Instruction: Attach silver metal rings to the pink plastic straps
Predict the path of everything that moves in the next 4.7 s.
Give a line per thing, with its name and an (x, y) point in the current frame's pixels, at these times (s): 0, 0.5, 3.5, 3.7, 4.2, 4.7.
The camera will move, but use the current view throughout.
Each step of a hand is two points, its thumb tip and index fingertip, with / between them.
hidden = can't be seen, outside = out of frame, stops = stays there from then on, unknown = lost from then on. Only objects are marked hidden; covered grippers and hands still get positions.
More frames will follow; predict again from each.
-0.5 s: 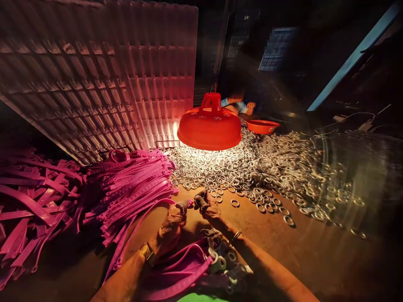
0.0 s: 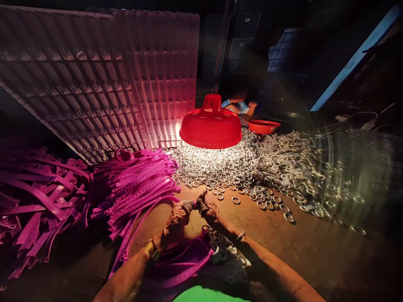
silver metal ring clasp: hidden hidden hidden (268, 193) (256, 198) (195, 206)
right hand: (198, 204)/(198, 205) (196, 210)/(196, 211) (264, 188)/(263, 185) (265, 192)/(261, 189) (257, 195)/(249, 191) (198, 202)/(194, 198)

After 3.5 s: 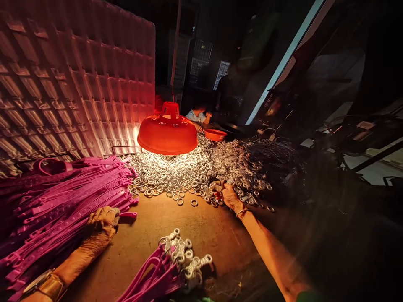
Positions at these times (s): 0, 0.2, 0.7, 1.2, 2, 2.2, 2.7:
silver metal ring clasp: hidden (219, 192) (209, 198) (153, 218) (158, 220) (153, 218) (152, 218)
right hand: (216, 188)/(215, 186) (217, 191)/(214, 189) (210, 196)/(205, 192) (155, 213)/(152, 209) (156, 219)/(153, 206) (154, 223)/(151, 212) (157, 226)/(149, 218)

